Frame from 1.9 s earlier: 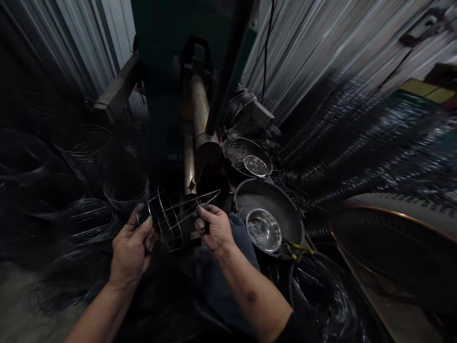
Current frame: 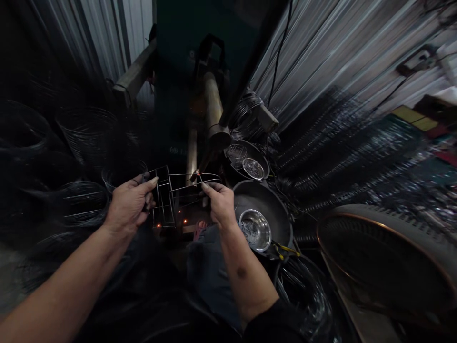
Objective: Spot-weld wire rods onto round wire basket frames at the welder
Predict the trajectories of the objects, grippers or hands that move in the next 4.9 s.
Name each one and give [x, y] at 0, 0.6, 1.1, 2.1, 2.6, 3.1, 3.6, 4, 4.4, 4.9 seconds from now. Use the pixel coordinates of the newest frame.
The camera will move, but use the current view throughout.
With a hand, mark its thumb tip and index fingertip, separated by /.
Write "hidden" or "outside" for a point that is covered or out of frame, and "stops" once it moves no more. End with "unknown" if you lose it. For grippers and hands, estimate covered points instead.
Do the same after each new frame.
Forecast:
round wire basket frame: [170, 194] [168, 187] [165, 200] [172, 250] [173, 223] [168, 224] [164, 228] [165, 242] [177, 256] [183, 221]
short wire rod: hidden hidden hidden hidden hidden hidden [250, 240] [198, 227] [189, 242] [208, 226]
left hand: [161, 178]/[154, 181] [160, 169]/[155, 171] [152, 183]/[144, 187] [145, 268]/[148, 246] [160, 219]/[153, 208] [147, 223]/[147, 212] [145, 230]/[144, 219] [140, 244]/[137, 236] [179, 251]/[177, 231] [188, 226]/[183, 214]
right hand: [203, 181]/[204, 186] [210, 171]/[208, 171] [211, 186]/[210, 184] [249, 209]/[249, 209] [250, 230]/[251, 230] [259, 227]/[261, 226] [246, 241]/[247, 244] [199, 228]/[205, 224] [191, 245]/[191, 242] [210, 227]/[211, 227]

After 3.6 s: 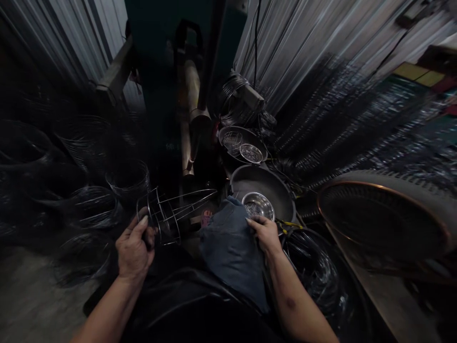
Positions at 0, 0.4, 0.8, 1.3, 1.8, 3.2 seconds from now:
round wire basket frame: [166, 215] [167, 227] [180, 236] [182, 207] [182, 193] [175, 175]
short wire rod: [248, 217] [195, 209] [188, 223] [205, 208] [196, 189] [190, 164]
left hand: [147, 218]/[146, 209] [146, 231]/[144, 226] [182, 233]/[179, 217] [186, 210]/[182, 201] [183, 199]/[182, 189] [184, 171]/[181, 172]
right hand: [244, 219]/[247, 221] [196, 209]/[202, 207] [189, 224]/[191, 223] [207, 209]/[209, 210] [196, 190]/[196, 195] [191, 168]/[193, 168]

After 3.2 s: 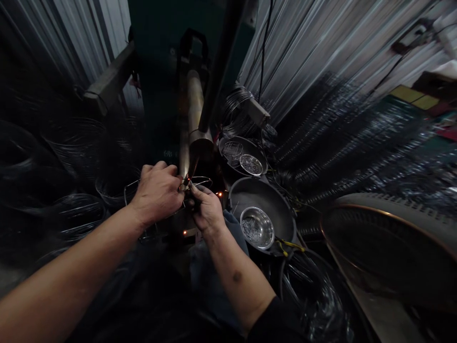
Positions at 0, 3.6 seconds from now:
round wire basket frame: [171, 193] [200, 246]
left hand: [182, 190]/[178, 189] [156, 260]/[147, 238]
right hand: [189, 187]/[192, 186] [213, 261]/[221, 239]

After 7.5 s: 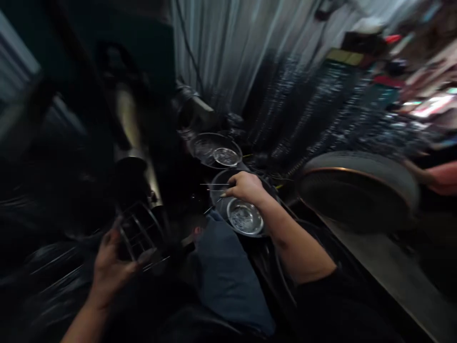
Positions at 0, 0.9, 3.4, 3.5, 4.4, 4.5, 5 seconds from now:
round wire basket frame: [146, 232] [146, 222] [146, 215] [145, 218] [143, 212] stops
left hand: [149, 247]/[124, 221] [151, 238]/[121, 211] [147, 230]/[119, 203] [145, 233]/[117, 204] [144, 225]/[117, 197] [144, 224]/[118, 196] [145, 221]/[119, 195]
right hand: [222, 194]/[227, 187] [176, 195]/[185, 193] [175, 179]/[180, 177] [190, 170]/[194, 171] [169, 192]/[178, 190] stops

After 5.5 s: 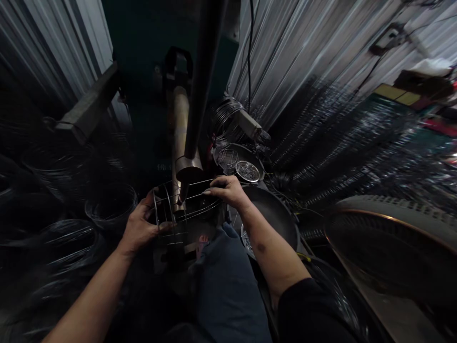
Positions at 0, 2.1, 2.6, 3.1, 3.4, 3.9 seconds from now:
round wire basket frame: [177, 210] [162, 264] [173, 251] [176, 231] [175, 221] [173, 215]
short wire rod: hidden [188, 234] [203, 218] [201, 206] [198, 198] hidden
left hand: [174, 221]/[155, 189] [161, 286]/[141, 251] [170, 274]/[149, 239] unknown
right hand: [203, 193]/[210, 191] [188, 239]/[185, 234] [200, 217]/[202, 218] [199, 203]/[201, 207] [196, 193]/[199, 200] [194, 185]/[197, 192]

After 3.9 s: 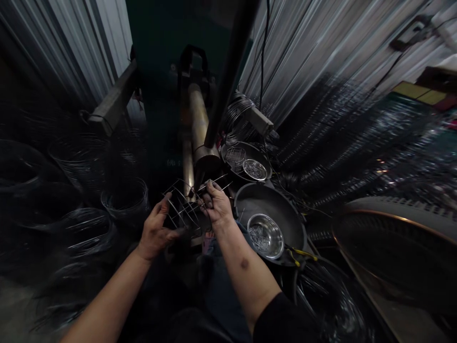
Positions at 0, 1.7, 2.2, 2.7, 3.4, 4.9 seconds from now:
round wire basket frame: [186, 205] [182, 201] [185, 202] [185, 207] [197, 296] [198, 287]
left hand: [187, 225]/[170, 194] [185, 220]/[164, 192] [186, 218]/[166, 192] [177, 228]/[164, 200] [194, 269]/[194, 253] [185, 199]/[190, 197]
right hand: [206, 177]/[208, 185] [205, 175]/[210, 182] [204, 174]/[210, 179] [204, 181]/[209, 187] [173, 306]/[168, 290] [209, 198]/[207, 198]

